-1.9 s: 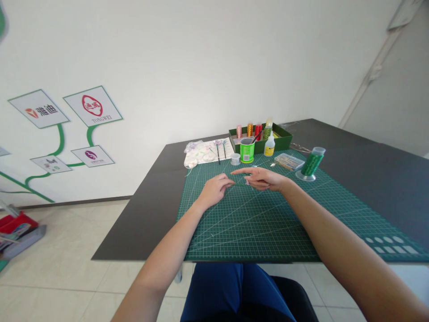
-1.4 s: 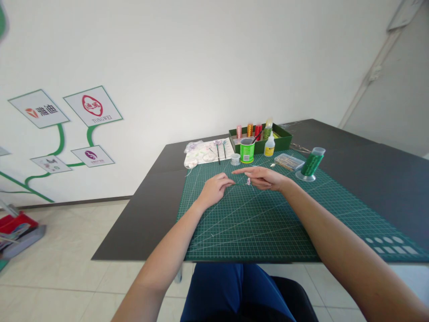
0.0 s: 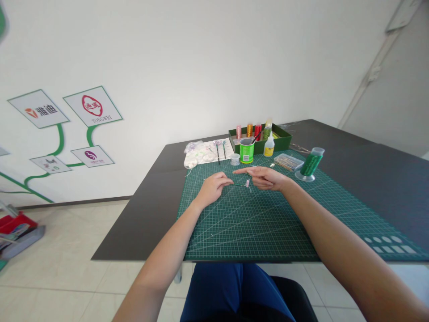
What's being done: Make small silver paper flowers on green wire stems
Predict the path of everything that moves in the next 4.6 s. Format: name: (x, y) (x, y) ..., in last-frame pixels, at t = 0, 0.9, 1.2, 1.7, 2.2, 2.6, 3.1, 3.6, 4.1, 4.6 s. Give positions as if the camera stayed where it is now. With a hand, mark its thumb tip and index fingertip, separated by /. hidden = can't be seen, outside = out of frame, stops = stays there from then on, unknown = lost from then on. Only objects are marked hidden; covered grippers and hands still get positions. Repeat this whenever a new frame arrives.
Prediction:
silver paper flower on green wire stem: (246, 184) (244, 174) (242, 170) (238, 166) (233, 162) (229, 161) (233, 162) (217, 153) (208, 153) (202, 151)
left hand: (228, 182)/(234, 185) (227, 177)/(233, 178) (225, 176)/(232, 174) (225, 178)/(230, 175) (228, 177)/(227, 173) (226, 176)/(224, 171) (227, 177)/(226, 173) (216, 172)/(214, 166) (210, 169)/(208, 164) (205, 168)/(202, 163)
right hand: (246, 173)/(233, 173) (245, 182)/(234, 182) (243, 179)/(231, 180) (242, 180)/(230, 180) (242, 179)/(229, 177) (243, 177)/(230, 175) (243, 178)/(229, 174) (245, 176)/(234, 177) (248, 165)/(246, 167) (254, 158)/(252, 157)

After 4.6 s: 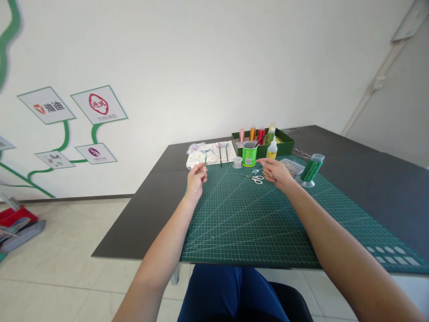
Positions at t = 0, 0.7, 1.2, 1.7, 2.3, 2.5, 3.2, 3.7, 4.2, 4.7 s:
silver paper flower on green wire stem: (206, 153) (184, 153) (183, 153) (220, 157) (235, 165) (235, 165) (229, 166) (232, 169) (236, 175) (236, 181)
left hand: (208, 169)/(206, 164) (191, 166)/(188, 162) (190, 166)/(187, 161) (218, 172)/(218, 169) (224, 176)/(226, 174) (224, 176)/(225, 174) (221, 177)/(224, 174) (221, 178)/(226, 177) (223, 180)/(228, 180) (225, 183)/(229, 186)
right hand: (257, 162)/(256, 160) (255, 163)/(253, 165) (260, 169)/(258, 170) (261, 162)/(257, 158) (228, 182)/(224, 171) (230, 179)/(225, 176) (234, 183)/(227, 183) (233, 188)/(223, 188) (231, 189)/(223, 191) (235, 181)/(229, 183)

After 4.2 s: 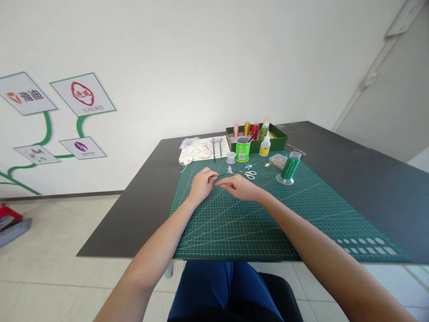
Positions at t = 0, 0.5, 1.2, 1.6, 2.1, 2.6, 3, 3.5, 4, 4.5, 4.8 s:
silver paper flower on green wire stem: (229, 171) (228, 177) (240, 184) (241, 182) (240, 173) (230, 161) (229, 159) (221, 155) (218, 155) (212, 153) (212, 154)
left hand: (215, 177)/(220, 177) (217, 180)/(221, 182) (222, 183)/(227, 185) (226, 184)/(229, 186) (225, 180)/(226, 180) (219, 173)/(220, 173) (216, 171)/(217, 170) (213, 170)/(214, 168) (210, 170)/(213, 166) (205, 168)/(209, 164) (204, 168)/(208, 164)
right hand: (223, 186)/(215, 187) (226, 177)/(221, 180) (238, 165)/(230, 163) (239, 166)/(232, 163) (234, 173)/(229, 172) (231, 178)/(225, 177) (229, 182)/(223, 181) (229, 184)/(221, 183) (228, 185)/(221, 186) (227, 186)/(221, 188) (225, 189)/(220, 190)

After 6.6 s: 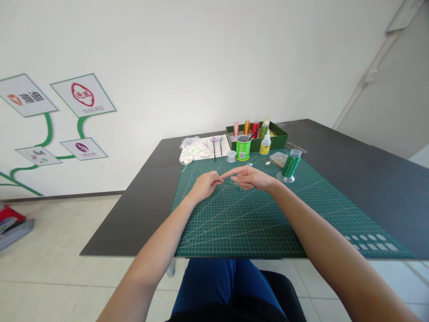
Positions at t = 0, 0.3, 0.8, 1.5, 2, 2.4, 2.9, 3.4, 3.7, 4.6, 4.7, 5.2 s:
silver paper flower on green wire stem: (233, 182) (238, 184) (241, 185) (244, 186) (245, 177) (239, 167) (230, 159) (229, 158) (222, 153) (223, 153) stops
left hand: (219, 182)/(224, 184) (220, 183)/(226, 185) (223, 184)/(228, 186) (226, 184)/(230, 187) (225, 179)/(228, 181) (222, 174)/(223, 174) (219, 172)/(222, 169) (217, 171)/(219, 168) (214, 169)/(215, 165) stops
right hand: (231, 179)/(221, 179) (233, 175)/(222, 172) (237, 170)/(226, 165) (239, 172)/(230, 168) (239, 177)/(228, 172) (235, 177)/(226, 174) (232, 179)/(223, 177) (235, 173)/(226, 171) (235, 170)/(230, 169) (230, 174)/(227, 174) (231, 173)/(229, 173) (231, 174)/(231, 160)

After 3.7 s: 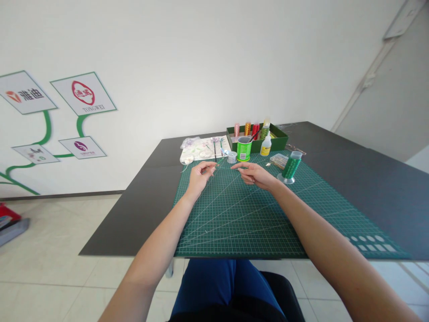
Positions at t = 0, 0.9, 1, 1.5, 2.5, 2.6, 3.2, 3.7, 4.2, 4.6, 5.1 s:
silver paper flower on green wire stem: (224, 154) (225, 154) (225, 154) (227, 155) (230, 158) (230, 158) (228, 161) (229, 163) (232, 168) (231, 175) (230, 173)
left hand: (216, 169)/(217, 165) (214, 168)/(215, 165) (214, 168)/(215, 165) (216, 169)/(217, 166) (219, 171)/(220, 168) (219, 171)/(220, 167) (215, 173)/(219, 170) (215, 172)/(219, 172) (216, 176)/(222, 177) (219, 178)/(225, 179) (215, 176)/(220, 177)
right hand: (237, 170)/(231, 169) (232, 174)/(229, 174) (233, 173)/(231, 173) (232, 174)/(232, 160) (222, 175)/(217, 175) (223, 174)/(218, 175) (224, 179)/(216, 180) (223, 176)/(216, 178) (224, 178)/(219, 181) (228, 173)/(222, 176) (228, 177)/(219, 176)

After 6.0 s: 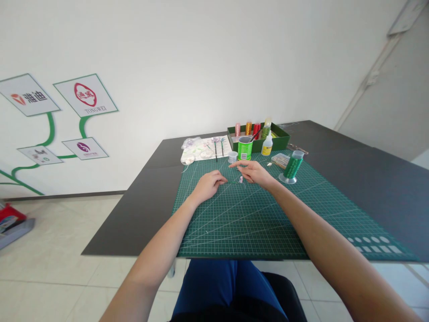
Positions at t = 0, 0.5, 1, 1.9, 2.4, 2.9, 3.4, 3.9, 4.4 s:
silver paper flower on green wire stem: (239, 181) (241, 182) (242, 183) (242, 185) (243, 187) (244, 186) (245, 184) (242, 170) (232, 159)
left hand: (221, 181)/(227, 183) (223, 183)/(228, 184) (225, 183)/(229, 185) (224, 184)/(229, 186) (224, 185)/(229, 188) (225, 185)/(230, 187) (228, 184)/(231, 186) (224, 176)/(226, 177) (218, 171)/(220, 168)
right hand: (236, 168)/(229, 168) (236, 168)/(230, 169) (235, 170)/(228, 169) (234, 171)/(228, 170) (233, 174)/(227, 172) (234, 172)/(228, 171) (237, 170)/(230, 168) (238, 171)/(231, 170) (234, 176)/(227, 176)

